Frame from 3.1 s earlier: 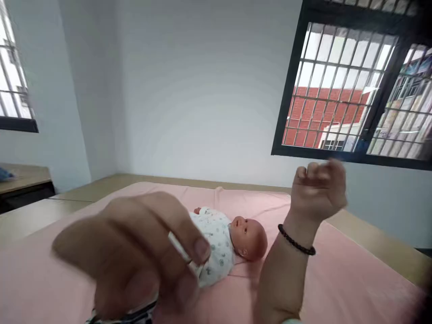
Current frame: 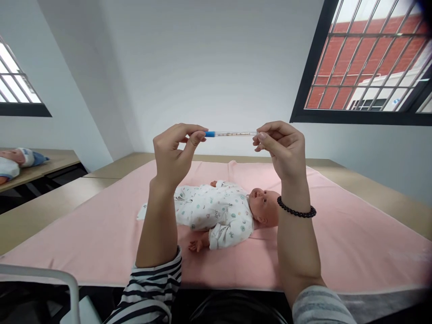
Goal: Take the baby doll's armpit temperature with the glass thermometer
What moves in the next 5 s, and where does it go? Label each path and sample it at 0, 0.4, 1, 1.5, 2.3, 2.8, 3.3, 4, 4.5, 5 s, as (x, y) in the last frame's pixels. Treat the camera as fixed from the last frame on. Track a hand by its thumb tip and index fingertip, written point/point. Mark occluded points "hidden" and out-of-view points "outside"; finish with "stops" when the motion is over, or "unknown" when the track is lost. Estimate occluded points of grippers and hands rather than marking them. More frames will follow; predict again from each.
glass thermometer with blue tip: (231, 134) (228, 136) (229, 136) (231, 139) (228, 140) (230, 143) (228, 144) stops
left hand: (203, 133)/(208, 135) (202, 133)/(204, 146) (205, 136)/(208, 138) (207, 138)/(209, 141) (202, 135)/(205, 148) (204, 136)/(204, 153) (202, 135)/(201, 159) (202, 136)/(195, 164) (202, 135)/(198, 160) (202, 134)/(198, 157)
right hand: (257, 135)/(259, 134) (256, 136)/(257, 136) (257, 137)/(259, 136) (259, 139)/(261, 137) (257, 141)/(258, 138) (257, 140)/(260, 142) (256, 141)/(259, 142) (254, 146)/(258, 145) stops

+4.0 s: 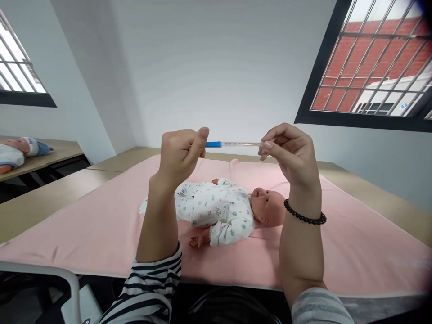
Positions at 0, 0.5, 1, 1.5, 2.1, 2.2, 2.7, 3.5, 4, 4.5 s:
glass thermometer with blue tip: (234, 144) (234, 142) (233, 141) (380, 111) (275, 130) (385, 120) (285, 123) (255, 187) hidden hidden
white patterned baby onesie: (206, 204) (206, 204) (206, 204) (206, 204) (206, 204) (206, 204) (206, 204) (214, 211) stops
left hand: (211, 132)/(200, 160) (210, 130)/(203, 156) (210, 129)/(204, 153) (222, 138)/(217, 146) (213, 181)/(207, 172) (217, 184)/(211, 176) (239, 197)/(241, 192) (241, 194)/(243, 196) (240, 190)/(244, 191) (242, 188)/(244, 192)
right hand: (262, 144)/(266, 143) (262, 146)/(265, 143) (260, 146)/(263, 142) (331, 121)/(327, 122) (286, 137)/(286, 132) (298, 132)/(292, 130) (285, 134)/(285, 136) (261, 184)/(261, 183) (252, 194)/(252, 193) (250, 193)/(254, 187)

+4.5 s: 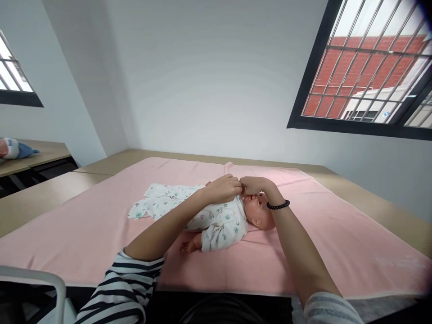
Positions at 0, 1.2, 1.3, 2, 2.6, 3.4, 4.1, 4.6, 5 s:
white patterned baby onesie: (206, 214) (202, 212) stops
left hand: (235, 191)/(237, 196) (219, 197)/(221, 197) (219, 197)/(220, 197) (214, 191)/(212, 194) (213, 189)/(211, 193) (209, 196)/(215, 196) (204, 192)/(206, 188) (201, 194)/(204, 189) (200, 194)/(202, 192)
right hand: (244, 197)/(247, 191) (242, 191)/(236, 191) (237, 194)/(232, 193) (224, 196)/(227, 194) (217, 194)/(218, 190) (231, 190)/(228, 190) (213, 195)/(213, 195) (207, 198)/(209, 195) (207, 197)/(208, 195)

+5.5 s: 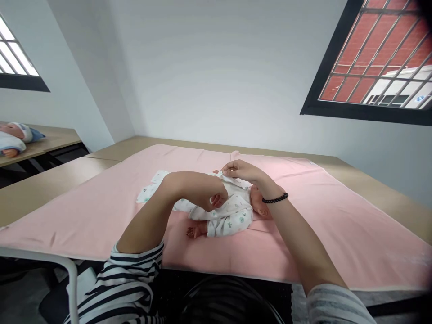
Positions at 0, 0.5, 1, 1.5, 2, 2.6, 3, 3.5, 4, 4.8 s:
glass thermometer with blue tip: hidden hidden hidden hidden hidden (249, 180) (252, 179) (235, 174) (233, 178) hidden
white patterned baby onesie: (204, 213) (205, 208) (207, 208) (206, 204) (205, 196) (206, 200) stops
left hand: (209, 206)/(213, 209) (209, 200)/(215, 202) (209, 207)/(215, 198) (207, 204)/(217, 193) (204, 183)/(203, 171) (216, 189)/(215, 184) (232, 184)/(228, 184) (232, 189)/(231, 188) (229, 176)/(227, 175) (224, 175)/(224, 179)
right hand: (224, 177)/(223, 180) (234, 210)/(226, 203) (245, 214)/(249, 214) (239, 204)/(243, 203) (243, 176)/(245, 171) unknown

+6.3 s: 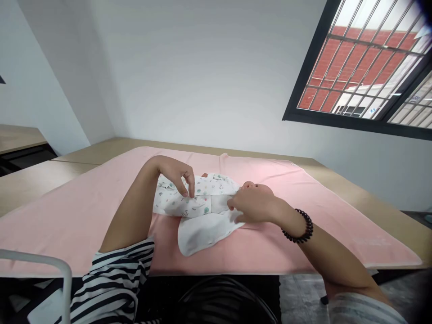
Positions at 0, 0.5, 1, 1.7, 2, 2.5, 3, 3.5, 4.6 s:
white patterned baby onesie: (197, 200) (193, 194) (203, 209) (197, 201) stops
right hand: (236, 229)/(232, 218) (228, 213)/(231, 220) (236, 187)/(232, 185) (243, 181)/(241, 179) (247, 177)/(247, 180) (245, 176)/(237, 186) (247, 171)/(231, 182) (249, 172)/(233, 181) (249, 172)/(233, 179)

